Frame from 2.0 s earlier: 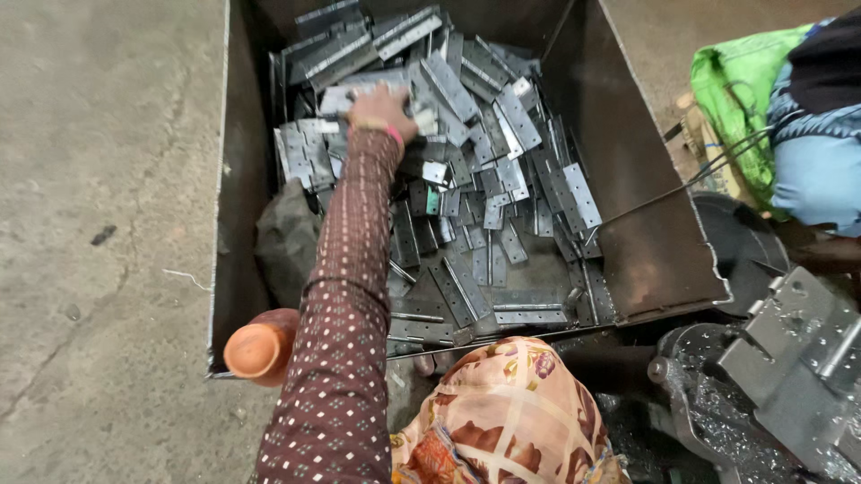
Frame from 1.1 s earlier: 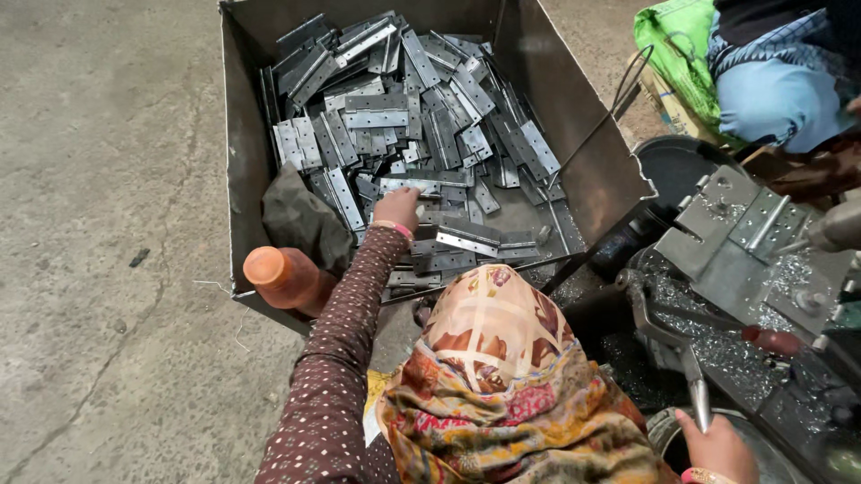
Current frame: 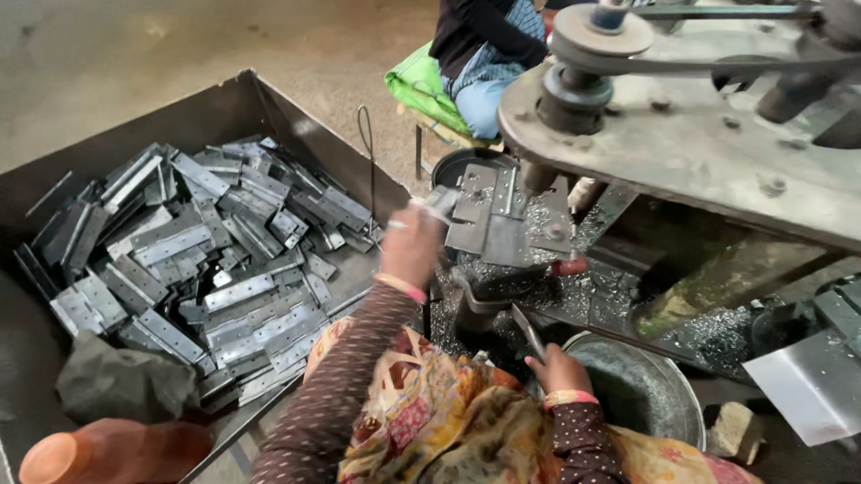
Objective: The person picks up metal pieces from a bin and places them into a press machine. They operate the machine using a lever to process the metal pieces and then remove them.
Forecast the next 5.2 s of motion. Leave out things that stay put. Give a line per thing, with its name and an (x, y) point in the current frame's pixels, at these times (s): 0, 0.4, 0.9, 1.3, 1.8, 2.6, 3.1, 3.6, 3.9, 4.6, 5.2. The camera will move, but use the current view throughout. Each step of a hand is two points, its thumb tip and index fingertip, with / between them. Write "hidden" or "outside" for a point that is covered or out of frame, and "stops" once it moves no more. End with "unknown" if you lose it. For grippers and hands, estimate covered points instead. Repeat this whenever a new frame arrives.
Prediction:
metal press lever: (525, 327) (527, 327) (521, 337) (529, 315) (528, 318) (520, 323) (525, 318) (525, 312) (540, 317) (535, 312) (522, 332)
steel hinge: (436, 208) (498, 237) (500, 230) (502, 222) (503, 213) (498, 199) (501, 199) (506, 202) (507, 254) (478, 221) (502, 225)
left hand: (426, 235)/(423, 226) (500, 275)/(488, 258) (500, 264)/(495, 257) (498, 260)/(496, 257) (502, 256)/(496, 253) (501, 238)/(496, 240) (498, 234)/(494, 236) (501, 239)/(498, 240) (503, 281)/(502, 265) (494, 258)/(471, 241) (493, 260)/(491, 250)
right hand: (528, 359)/(550, 362) (526, 354)/(548, 355) (521, 360)/(539, 367) (527, 345)/(550, 353) (526, 350)/(546, 349) (518, 347)/(537, 355) (524, 344)/(544, 347) (534, 318)/(554, 325) (555, 291)/(576, 292) (552, 296)/(574, 298) (520, 366)/(539, 357)

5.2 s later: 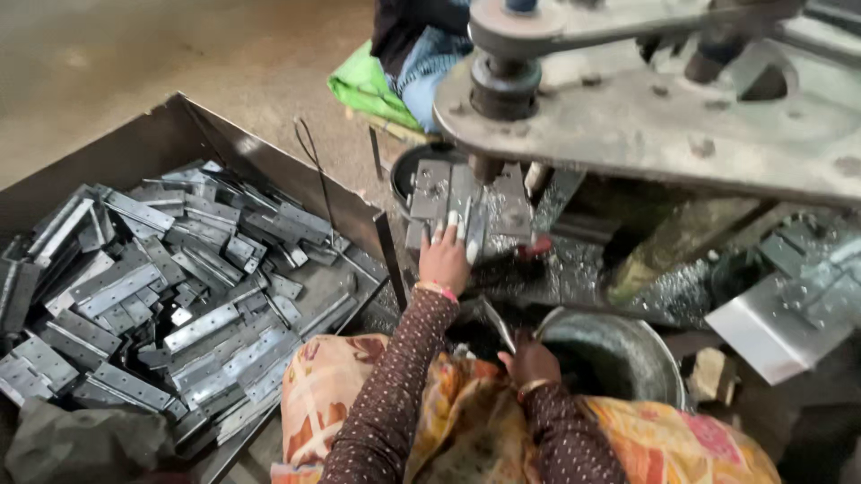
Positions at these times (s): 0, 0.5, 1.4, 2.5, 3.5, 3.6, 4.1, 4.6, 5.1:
steel hinge: (464, 222) (463, 208) (461, 202) (452, 233) hidden hidden hidden hidden hidden
steel hinge: hidden hidden hidden hidden (274, 347) (263, 341) (422, 217) (463, 246) (459, 231)
left hand: (459, 258)/(456, 248) (463, 237)/(457, 235) (459, 242)/(459, 231) (461, 268)/(461, 251) (281, 362)/(266, 344) (281, 362)/(274, 346) (416, 243)/(414, 238) (482, 288)/(465, 282) (461, 262)/(460, 266)
right hand: (500, 358)/(518, 346) (503, 348)/(519, 339) (499, 341)/(514, 338) (501, 357)/(518, 356) (512, 338)/(534, 336) (512, 343)/(530, 340) (506, 347)/(528, 342) (504, 344)/(527, 339) (505, 360)/(520, 360)

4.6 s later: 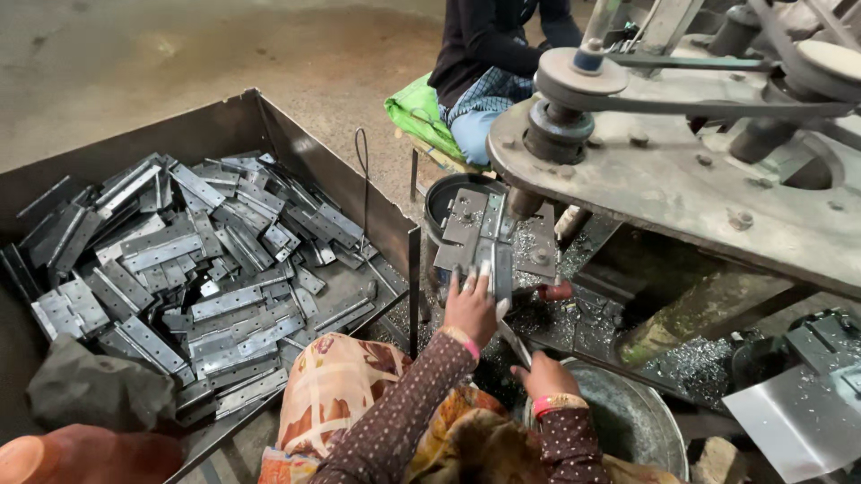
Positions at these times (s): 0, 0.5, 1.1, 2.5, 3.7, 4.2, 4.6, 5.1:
metal press lever: (515, 343) (510, 359) (513, 360) (506, 334) (517, 331) (513, 351) (511, 335) (513, 331)
steel hinge: (490, 265) (488, 251) (490, 235) (490, 226) (489, 256) (491, 246) (492, 225) (493, 223)
left hand: (501, 309)/(486, 300) (485, 280)/(483, 284) (489, 271)/(484, 267) (488, 272)/(484, 272) (488, 286)/(480, 276) (488, 274)/(485, 273) (492, 256)/(487, 255) (490, 262)/(487, 264)
right hand: (513, 370)/(536, 369) (510, 386)/(526, 389) (511, 386)/(525, 386) (524, 343)/(540, 351) (533, 326)/(548, 331) (512, 374)/(535, 368) (517, 364)/(536, 360) (514, 357)/(537, 354)

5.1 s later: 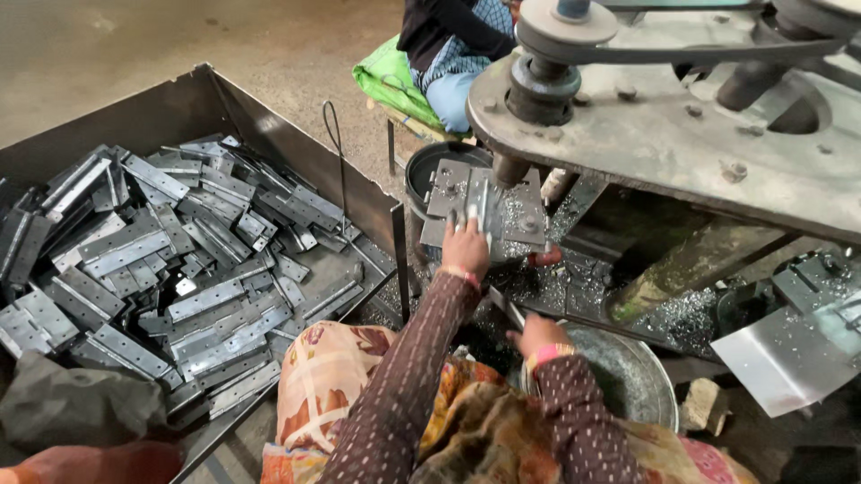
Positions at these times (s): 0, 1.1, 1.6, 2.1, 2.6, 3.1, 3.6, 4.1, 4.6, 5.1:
metal press lever: (507, 309) (509, 331) (512, 316) (510, 324) (509, 328) (506, 319) (509, 302) (507, 312) (509, 329) (508, 319)
steel hinge: (480, 202) (418, 228) hidden hidden hidden hidden hidden hidden hidden hidden
steel hinge: hidden hidden hidden (281, 282) (475, 227) (474, 224) (482, 218) (478, 216) (477, 220) (482, 203)
left hand: (480, 242)/(476, 244) (426, 250)/(429, 236) (260, 315)/(256, 288) (292, 301)/(297, 294) (472, 250)/(466, 243) (474, 251)/(470, 255) (478, 247)/(476, 245) (478, 247)/(474, 249) (469, 244)/(470, 232) (477, 243)/(474, 239)
right hand: (510, 335)/(532, 330) (506, 352)/(528, 355) (516, 345)/(536, 344) (511, 349)/(532, 350) (508, 350)/(528, 349) (506, 344)/(527, 343) (515, 330)/(531, 325) (510, 338)/(529, 337) (509, 352)/(526, 355) (511, 340)/(531, 342)

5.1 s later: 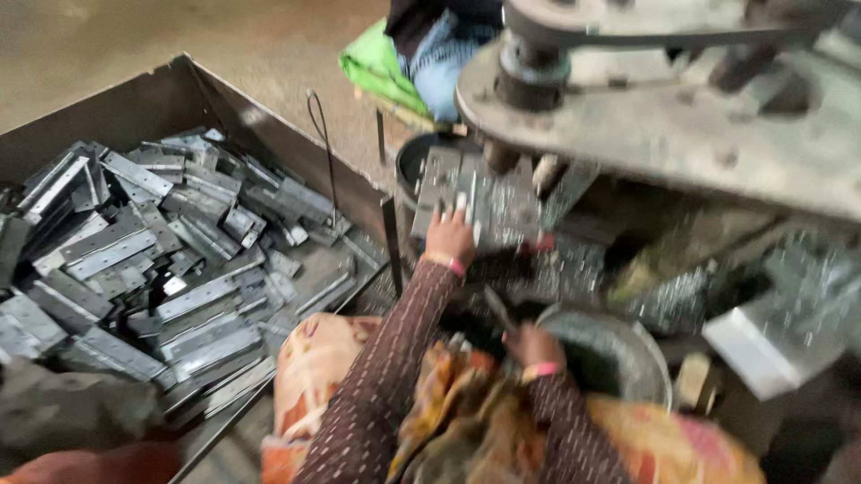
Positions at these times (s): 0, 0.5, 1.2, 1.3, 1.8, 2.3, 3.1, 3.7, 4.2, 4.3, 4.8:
metal press lever: (499, 311) (497, 320) (497, 326) (497, 324) (499, 320) (499, 296) (494, 294) (492, 290) (489, 292) (495, 311) (493, 296)
steel hinge: (470, 195) (468, 193) (469, 190) (471, 193) (469, 174) (468, 224) (450, 212) (444, 217) (469, 219) (471, 213) (464, 210)
left hand: (466, 235)/(464, 231) (465, 232)/(463, 231) (467, 235)/(465, 236) (465, 236)/(464, 238) (465, 221)/(463, 221) (478, 270)/(473, 259) (455, 221)/(439, 202) (428, 228)/(418, 217) (474, 244)/(466, 248) (470, 245)/(466, 246) (459, 250)/(458, 248)
right hand: (503, 331)/(523, 333) (500, 345)/(514, 349) (497, 347)/(512, 356) (497, 351)/(516, 355) (500, 341)/(512, 341) (516, 282)/(536, 284) (506, 291)/(527, 289) (503, 289)/(524, 290) (501, 299)/(524, 305) (488, 330)/(514, 341) (500, 322)/(519, 316)

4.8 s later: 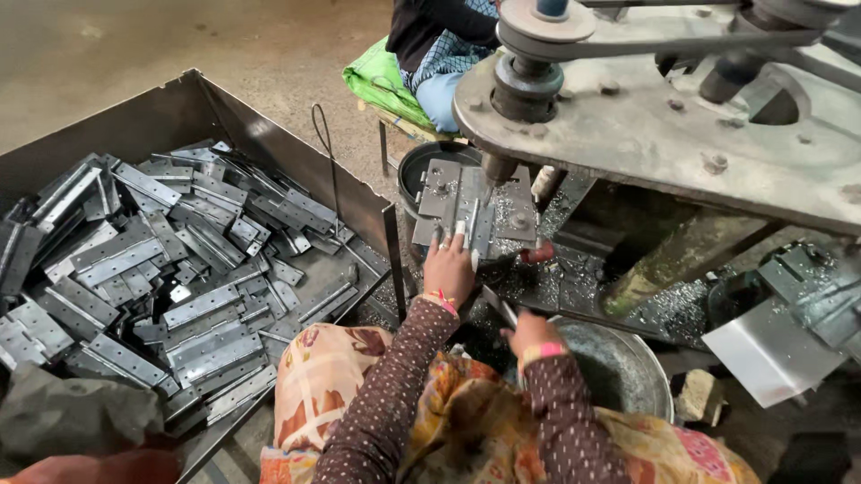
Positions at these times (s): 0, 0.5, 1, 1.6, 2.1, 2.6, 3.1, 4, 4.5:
metal press lever: (499, 307) (503, 308) (503, 321) (501, 319) (500, 331) (504, 343) (493, 322) (503, 316) (514, 326)
steel hinge: (471, 222) (473, 217) (474, 214) (473, 211) (475, 206) (460, 212) (191, 333) hidden hidden
steel hinge: hidden hidden hidden hidden hidden hidden (199, 307) (199, 307) (222, 283)
left hand: (465, 261)/(465, 259) (469, 251)/(466, 250) (470, 253)/(467, 255) (469, 255)/(467, 259) (473, 247)/(471, 251) (474, 246)/(468, 243) (210, 344)/(192, 319) (221, 342)/(203, 318) (196, 313)/(206, 300)
right hand: (506, 333)/(525, 327) (507, 334)/(528, 337) (504, 346)/(524, 345) (501, 348)/(523, 340) (501, 354)/(519, 354) (506, 362)/(522, 367) (507, 356)/(527, 354) (516, 353)/(538, 351) (520, 358)/(541, 357)

